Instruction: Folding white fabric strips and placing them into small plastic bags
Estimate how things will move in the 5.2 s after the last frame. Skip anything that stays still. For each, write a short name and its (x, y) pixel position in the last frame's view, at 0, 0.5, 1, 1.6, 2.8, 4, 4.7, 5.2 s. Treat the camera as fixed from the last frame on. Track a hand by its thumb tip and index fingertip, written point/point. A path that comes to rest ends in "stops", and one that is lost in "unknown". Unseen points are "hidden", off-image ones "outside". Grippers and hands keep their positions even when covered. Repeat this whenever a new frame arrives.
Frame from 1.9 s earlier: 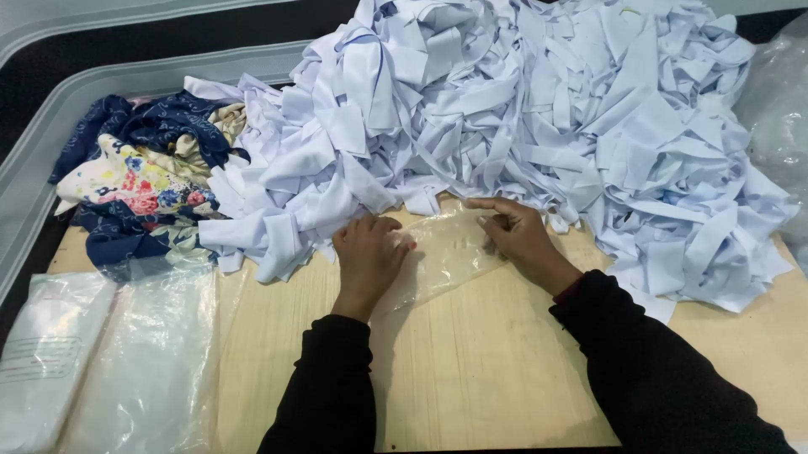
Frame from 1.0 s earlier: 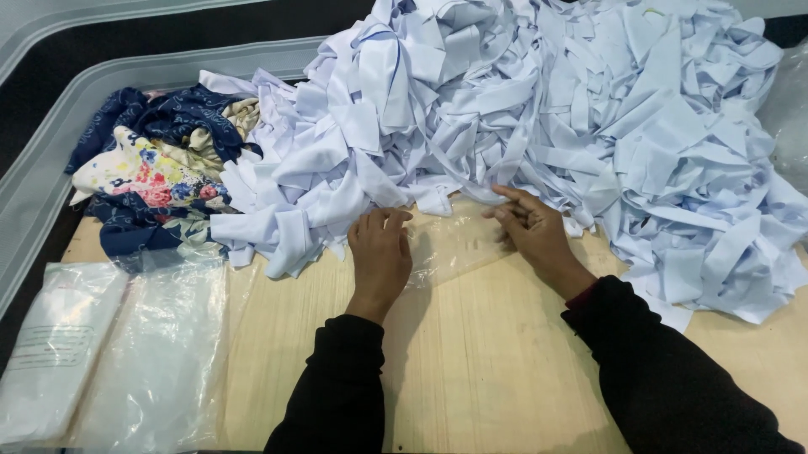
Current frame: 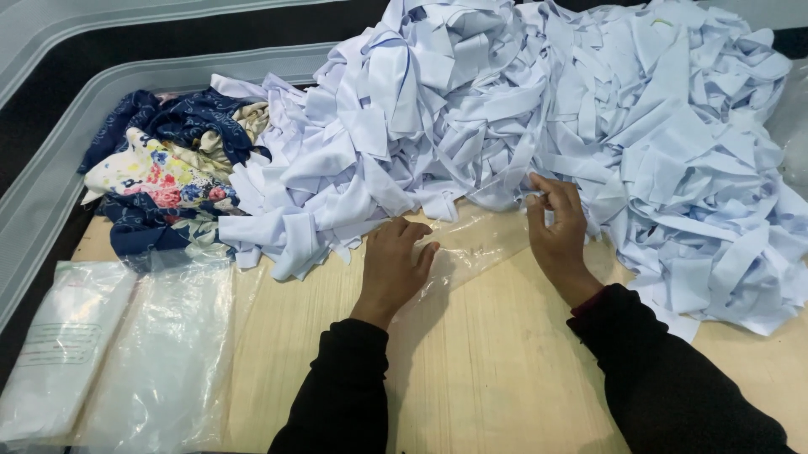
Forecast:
small clear plastic bag: (472, 243) (408, 255) stops
tapered white fabric piece: (366, 131) (366, 131) (328, 148) (497, 254) (471, 262) (485, 251) (469, 258) (471, 258)
left hand: (434, 244)/(430, 234) (309, 189)/(316, 158) (302, 159)/(303, 148) (459, 222)/(454, 242) (436, 240)/(439, 249) (432, 240)/(436, 247) stops
right hand: (534, 196)/(533, 175) (376, 166)/(361, 160) (339, 139)/(331, 133) (548, 232)/(547, 219) (508, 249)/(509, 240) (568, 227)/(552, 209) (493, 282)/(494, 279) (525, 251)/(527, 248)

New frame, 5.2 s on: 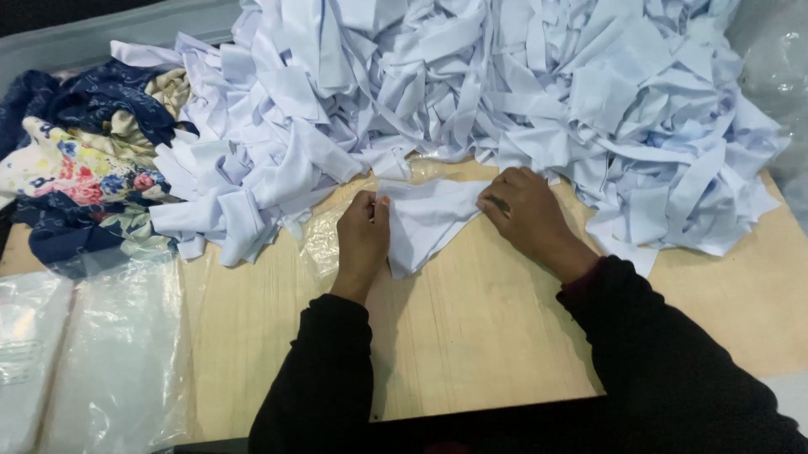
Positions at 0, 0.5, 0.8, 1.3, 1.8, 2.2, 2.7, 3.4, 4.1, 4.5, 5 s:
small clear plastic bag: (328, 236) (328, 236) (328, 236) (328, 236) (341, 210) (339, 201) (311, 224) (296, 253) stops
tapered white fabric piece: (429, 217) (434, 211) (436, 214) (442, 225) (439, 225) (415, 268) stops
rounded white fabric piece: (537, 146) (537, 146) (537, 146) (537, 146) (537, 146) (528, 147) (529, 144) (447, 235) (431, 218) (425, 211) (426, 234)
left hand: (380, 201)/(385, 207) (392, 199)/(397, 200) (394, 199)/(404, 196) (397, 211)/(391, 206) (383, 210)/(376, 205) (343, 215)/(344, 208) (377, 207)/(369, 201) (428, 208)/(432, 206) (413, 210)/(405, 200) (405, 207)/(398, 188) (378, 217)/(395, 217)
right hand: (482, 203)/(484, 200) (482, 188)/(477, 165) (481, 204)/(471, 194) (504, 209)/(500, 200) (522, 162)/(523, 166) (540, 152)/(547, 135) (543, 144)/(543, 145) (448, 227)/(447, 213) (458, 230)/(461, 205) (479, 194)/(482, 165) (458, 236)/(444, 230)

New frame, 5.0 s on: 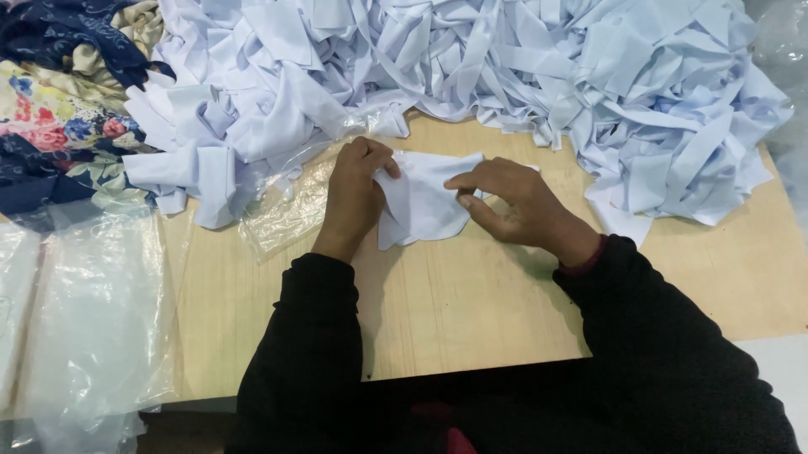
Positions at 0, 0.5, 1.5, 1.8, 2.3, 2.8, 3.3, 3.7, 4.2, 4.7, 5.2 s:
tapered white fabric piece: (410, 230) (410, 230) (410, 230) (410, 230) (414, 222) (422, 202) (441, 184) (425, 187) stops
rounded white fabric piece: (427, 193) (428, 192) (441, 191) (445, 183) (437, 173) (450, 168) (441, 175) (427, 178) stops
left hand: (375, 175)/(393, 175) (379, 170)/(377, 152) (398, 170)/(398, 145) (379, 163)/(380, 142) (391, 174)/(404, 172) (409, 181)/(415, 179) (411, 183)/(409, 178) (400, 179)/(395, 179) (402, 177)/(387, 158) (403, 177)/(397, 149) (403, 187)/(404, 181)
right hand: (461, 194)/(447, 188) (478, 170)/(477, 166) (480, 173)/(483, 167) (482, 155)/(483, 137) (432, 225)/(440, 206) (426, 216)/(434, 210) (453, 154)/(448, 142) (442, 201)/(439, 192) (447, 191)/(450, 179) (432, 177)/(426, 142) (425, 208)/(416, 148)

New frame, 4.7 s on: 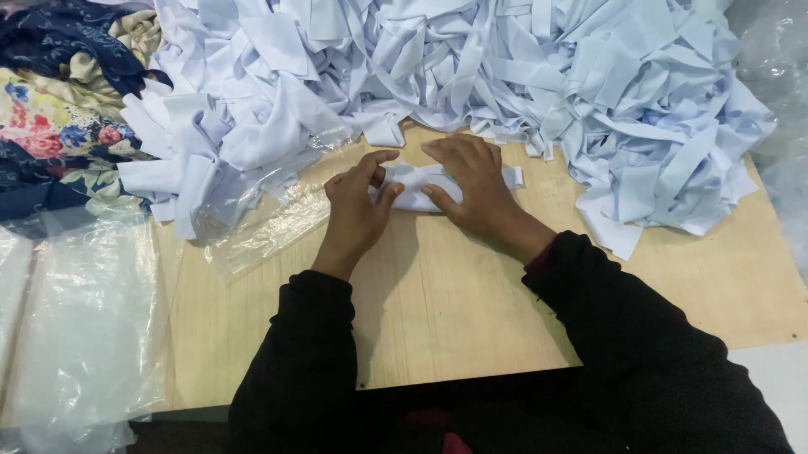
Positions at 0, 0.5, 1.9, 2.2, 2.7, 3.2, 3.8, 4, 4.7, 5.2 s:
tapered white fabric piece: (419, 193) (423, 195) (421, 197) (419, 198) (418, 194) (435, 185) (433, 186) (430, 185) (406, 193) (424, 185)
left hand: (398, 185)/(392, 157) (398, 195)/(398, 188) (392, 205)/(384, 208) (391, 202)/(379, 207) (382, 204)/(391, 183) (446, 223)/(442, 191) (465, 225)/(452, 188) (464, 226)/(453, 190) (463, 232)/(440, 189) (458, 232)/(445, 193)
right hand: (426, 185)/(421, 150) (420, 215)/(411, 157) (447, 185)/(448, 184) (444, 187)/(448, 180) (444, 183)/(450, 183) (472, 173)/(474, 160) (490, 188)/(488, 177) (482, 175)/(482, 169) (462, 167)/(448, 134) (470, 202)/(469, 199)

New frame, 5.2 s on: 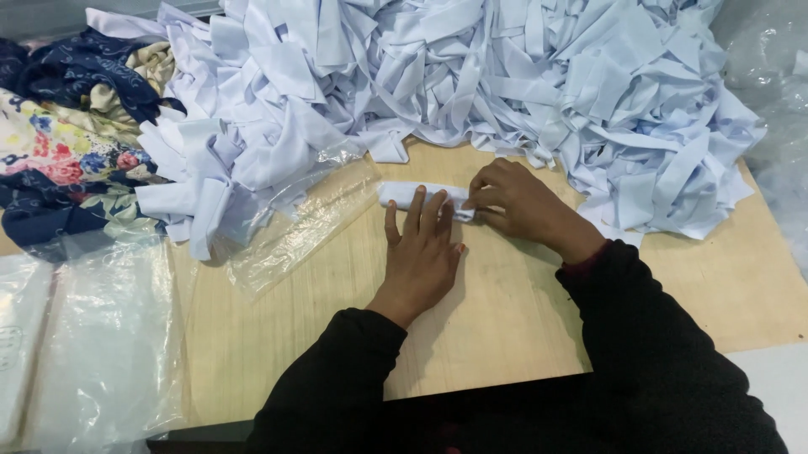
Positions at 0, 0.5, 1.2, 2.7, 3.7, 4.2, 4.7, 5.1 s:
small clear plastic bag: (303, 221) (303, 221) (303, 221) (361, 227) (448, 243) (432, 265) (407, 262) (396, 243)
tapered white fabric piece: (427, 199) (438, 201) (428, 203) (466, 193) (459, 169) (429, 211) (414, 210) (401, 211)
rounded white fabric piece: (427, 198) (438, 201) (428, 203) (466, 193) (459, 169) (429, 211) (414, 210) (401, 211)
left hand: (462, 244)/(448, 207) (445, 226)/(437, 208) (426, 206)/(406, 193) (416, 205)/(413, 209) (430, 212)/(424, 175) (430, 208)/(426, 194) (417, 191)/(415, 180) (399, 178)/(393, 163)
right hand: (473, 214)/(471, 211) (458, 208)/(450, 206) (429, 188)/(429, 180) (474, 178)/(472, 164) (466, 147)/(461, 129) (423, 190)/(431, 181) (420, 199)/(420, 182) (407, 176)/(407, 152)

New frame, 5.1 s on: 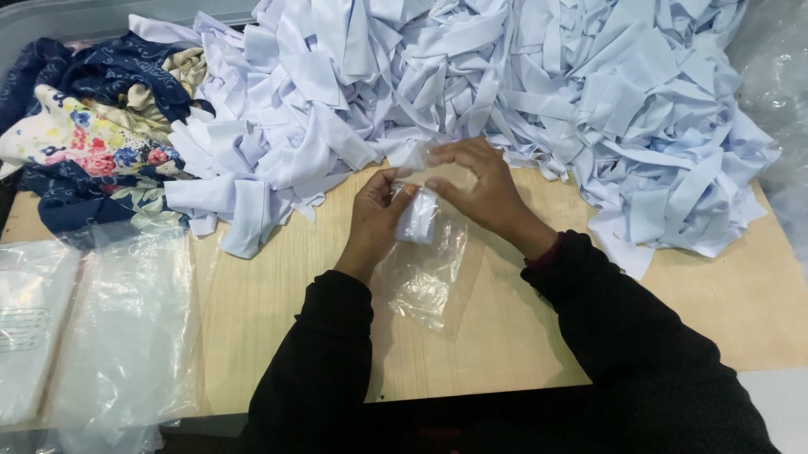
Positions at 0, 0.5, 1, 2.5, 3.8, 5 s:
small clear plastic bag: (423, 242) (411, 216) (428, 191) (437, 249) (396, 186) (390, 167)
tapered white fabric piece: (419, 217) (402, 206) (412, 194) (431, 234) (395, 213) (395, 204)
rounded white fabric piece: (419, 217) (402, 206) (412, 194) (431, 234) (395, 213) (395, 204)
left hand: (419, 186)/(413, 172) (388, 174)/(370, 163) (420, 186)/(413, 177) (437, 219)/(421, 173) (391, 180)/(383, 178) (390, 179)/(385, 181)
right hand: (427, 184)/(428, 161) (413, 191)/(461, 146) (434, 187)/(463, 122) (437, 206)/(451, 210) (409, 216)/(409, 206) (410, 202)/(411, 188)

